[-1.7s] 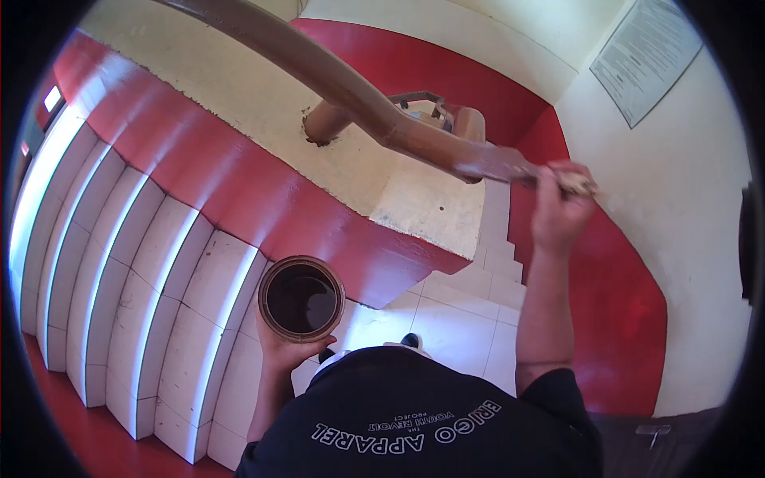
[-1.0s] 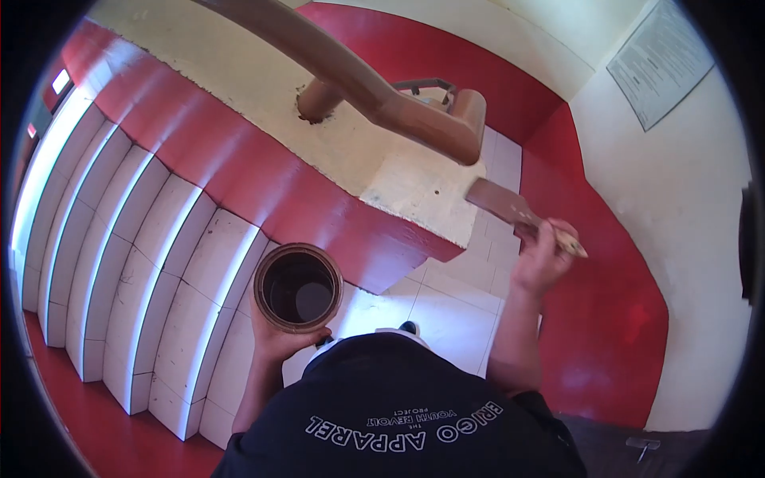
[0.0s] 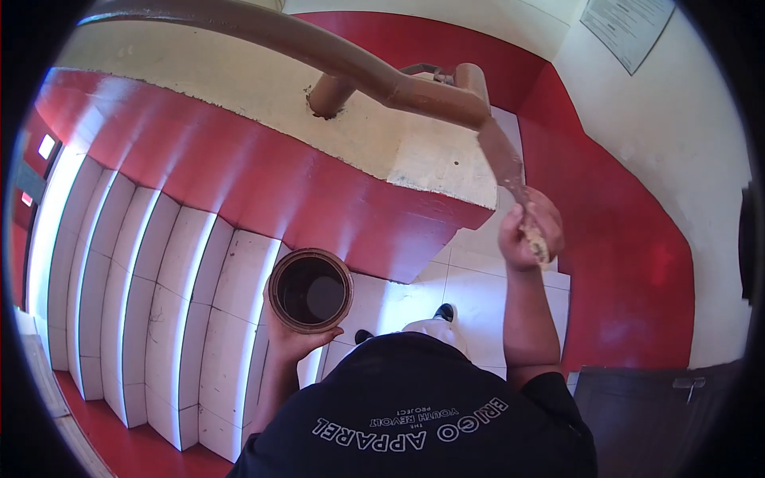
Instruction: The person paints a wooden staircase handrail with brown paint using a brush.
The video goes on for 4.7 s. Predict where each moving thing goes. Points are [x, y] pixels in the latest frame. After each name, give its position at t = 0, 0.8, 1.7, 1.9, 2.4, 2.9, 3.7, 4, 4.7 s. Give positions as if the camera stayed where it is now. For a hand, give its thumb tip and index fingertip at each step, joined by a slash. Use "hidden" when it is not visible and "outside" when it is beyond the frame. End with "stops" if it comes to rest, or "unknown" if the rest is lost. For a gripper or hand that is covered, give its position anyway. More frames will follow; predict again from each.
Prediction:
open can of brown paint: [311, 290] [298, 289] [284, 302] [284, 303] [301, 304] [305, 305] [373, 288] [396, 278] [415, 271]
wooden-handled paintbrush: [513, 182] [428, 127] [417, 45] [472, 90] [450, 84] [456, 76] [572, 92] [563, 121] [544, 135]
left hand: [339, 334]/[287, 273] [327, 331]/[282, 268] [319, 339]/[272, 285] [320, 341]/[278, 284] [332, 343]/[280, 287] [339, 340]/[282, 291] [421, 315]/[355, 275] [440, 305]/[374, 264] [455, 302]/[399, 257]
right hand: [514, 202]/[534, 203] [429, 142]/[447, 135] [439, 42]/[451, 38] [484, 80]/[493, 78] [463, 68]/[472, 67] [469, 60]/[482, 61] [592, 85]/[597, 84] [573, 121]/[579, 119] [564, 141]/[564, 133]

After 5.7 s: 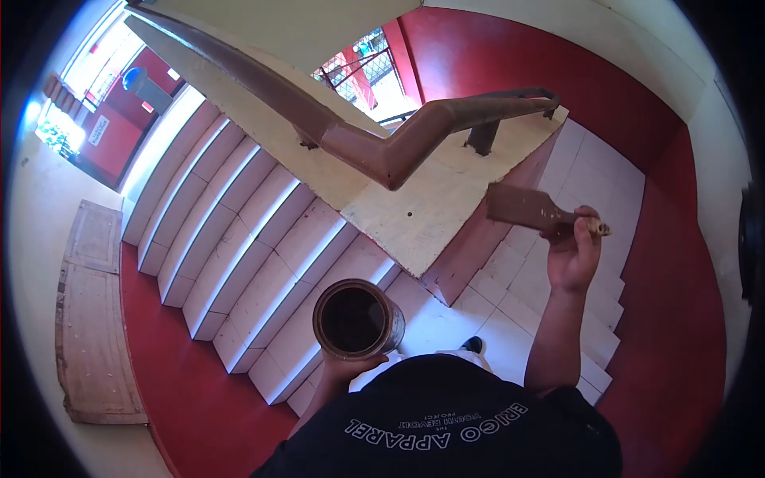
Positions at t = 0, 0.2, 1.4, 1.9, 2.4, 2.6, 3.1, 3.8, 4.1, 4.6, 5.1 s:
open can of brown paint: [357, 319] [359, 314] [292, 307] hidden hidden hidden hidden [268, 252] [283, 250] [276, 244] [298, 276]
wooden-handled paintbrush: [544, 214] [537, 239] [401, 322] [334, 252] [340, 253] [346, 254] [341, 254] [286, 317] [278, 313] [299, 318] [371, 325]
left hand: [383, 360]/[351, 305] [382, 358]/[356, 293] [287, 354]/[294, 279] unknown
right hand: [582, 220]/[580, 206] [580, 246]/[577, 231] [435, 343]/[442, 330] [338, 256]/[342, 248] [342, 252]/[348, 250] [346, 256]/[348, 248] [346, 256]/[351, 252] [294, 326]/[289, 325] [289, 328]/[281, 324] [308, 328]/[300, 325] [387, 352]/[403, 339]

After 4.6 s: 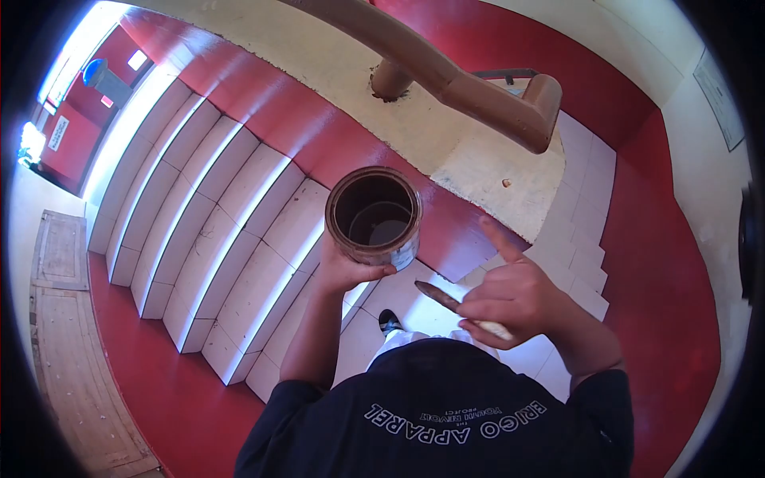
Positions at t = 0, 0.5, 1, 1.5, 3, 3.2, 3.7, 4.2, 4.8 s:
open can of brown paint: [374, 216] [386, 258] [433, 263] [427, 275] [420, 252] [431, 245] [443, 245] [408, 254] [373, 264]
wooden-handled paintbrush: [459, 308] [555, 293] [487, 267] [430, 269] [525, 249] [536, 250] [559, 255] [555, 247] [592, 203]
left hand: [394, 271]/[364, 196] [408, 303]/[376, 241] [441, 304]/[402, 235] [436, 306]/[387, 247] [438, 301]/[383, 227] [448, 298]/[394, 219] [458, 295]/[405, 220] [428, 309]/[394, 232] [399, 313]/[360, 243]
right hand: [471, 318]/[471, 316] [597, 310]/[601, 295] [511, 271]/[519, 252] [434, 275]/[431, 264] [569, 248]/[562, 244] [577, 255]/[570, 250] [605, 258]/[601, 251] [586, 251]/[581, 249] [621, 216]/[616, 208]

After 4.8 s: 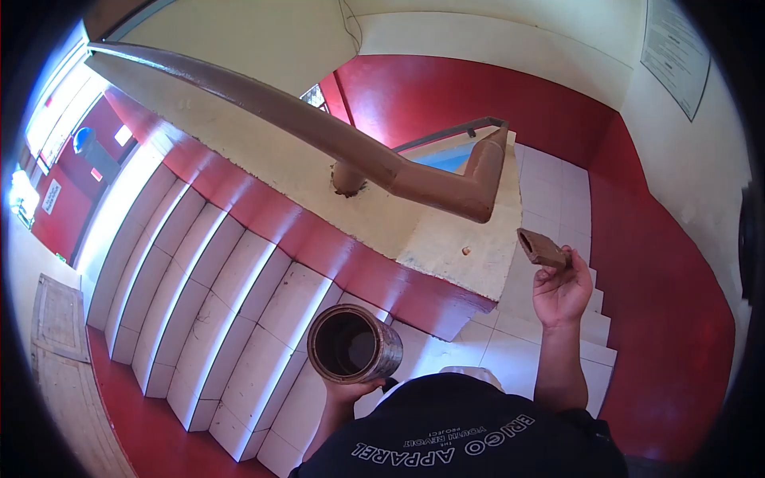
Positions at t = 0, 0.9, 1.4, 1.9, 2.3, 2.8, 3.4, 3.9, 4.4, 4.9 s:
open can of brown paint: [354, 344] [252, 371] [218, 317] [187, 233] [191, 214] [192, 217] [192, 221] hidden hidden hidden
wooden-handled paintbrush: [545, 250] [493, 250] [376, 209] [285, 149] [232, 144] [265, 173] [344, 205] [424, 191] [467, 137] [381, 91]
left hand: [382, 383]/[341, 328] [270, 403]/[249, 356] [232, 347]/[219, 306] [188, 261]/[200, 230] [181, 244]/[198, 215] unknown
right hand: [576, 253]/[569, 248] [528, 293]/[518, 281] [409, 256]/[405, 243] [288, 173]/[302, 166] [227, 166]/[227, 162] [268, 188]/[262, 186] [344, 228]/[353, 229] [448, 201]/[454, 198] [486, 116]/[495, 123] [396, 66]/[401, 70]

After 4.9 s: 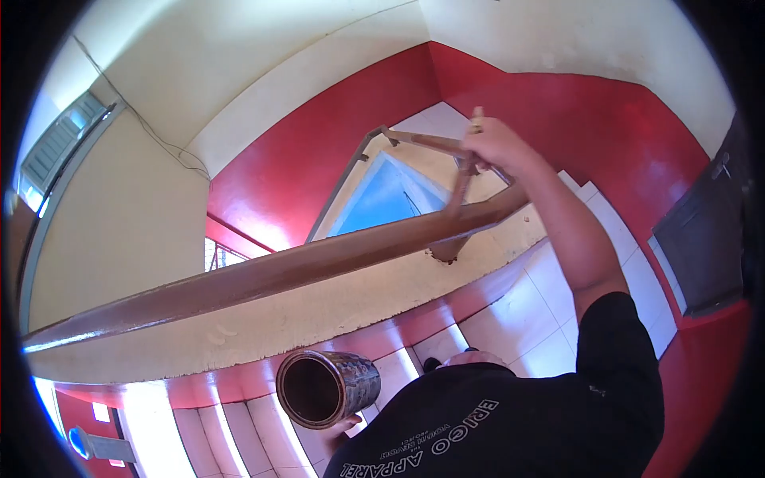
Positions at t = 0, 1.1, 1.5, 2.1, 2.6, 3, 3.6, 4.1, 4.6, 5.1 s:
open can of brown paint: hidden hidden hidden hidden hidden hidden hidden [398, 390] [443, 378] [430, 438]
wooden-handled paintbrush: [465, 168] [443, 143] [534, 162] [538, 223] [529, 257] [558, 232] [587, 194] [604, 233] [589, 337] [409, 471]
right hand: [462, 144]/[467, 145] [442, 120]/[446, 126] [530, 143]/[531, 142] [551, 223]/[553, 222] [540, 265]/[543, 261] [562, 243]/[564, 238] [597, 188]/[598, 187] [622, 232]/[622, 233] [633, 340]/[637, 329] [412, 474]/[409, 473]

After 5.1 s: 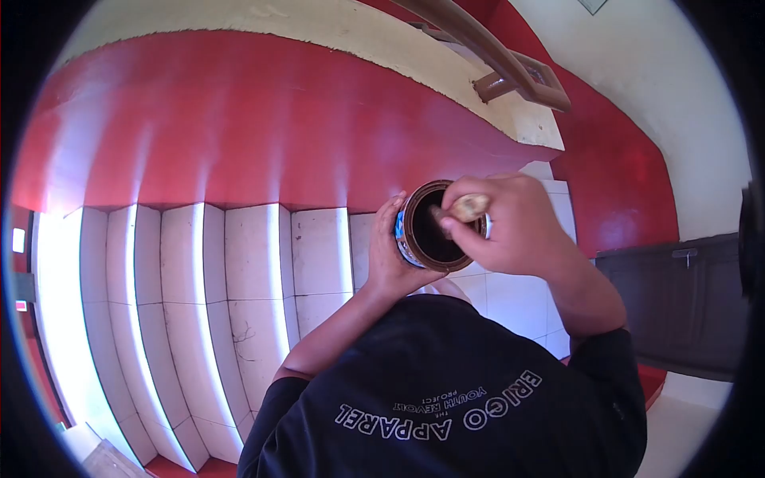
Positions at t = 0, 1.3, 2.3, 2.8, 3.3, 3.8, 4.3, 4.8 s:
open can of brown paint: [438, 226] [381, 202] [324, 149] [285, 161] [312, 183] [319, 184] [328, 176] [317, 175]
wooden-handled paintbrush: [459, 212] [496, 177] [524, 70] [531, 74] [516, 41] [490, 22] outside outside
left hand: [448, 264]/[401, 197] [404, 244]/[332, 182] [370, 192]/[307, 139] [321, 205]/[269, 148] [347, 233]/[303, 172] [363, 229]/[306, 169] [374, 218]/[311, 162] [368, 215]/[299, 161]
right hand: [458, 221]/[461, 212] [543, 163]/[536, 162] [527, 63]/[531, 61] [546, 77]/[550, 77] [529, 39]/[533, 40] [497, 25]/[504, 26] outside outside

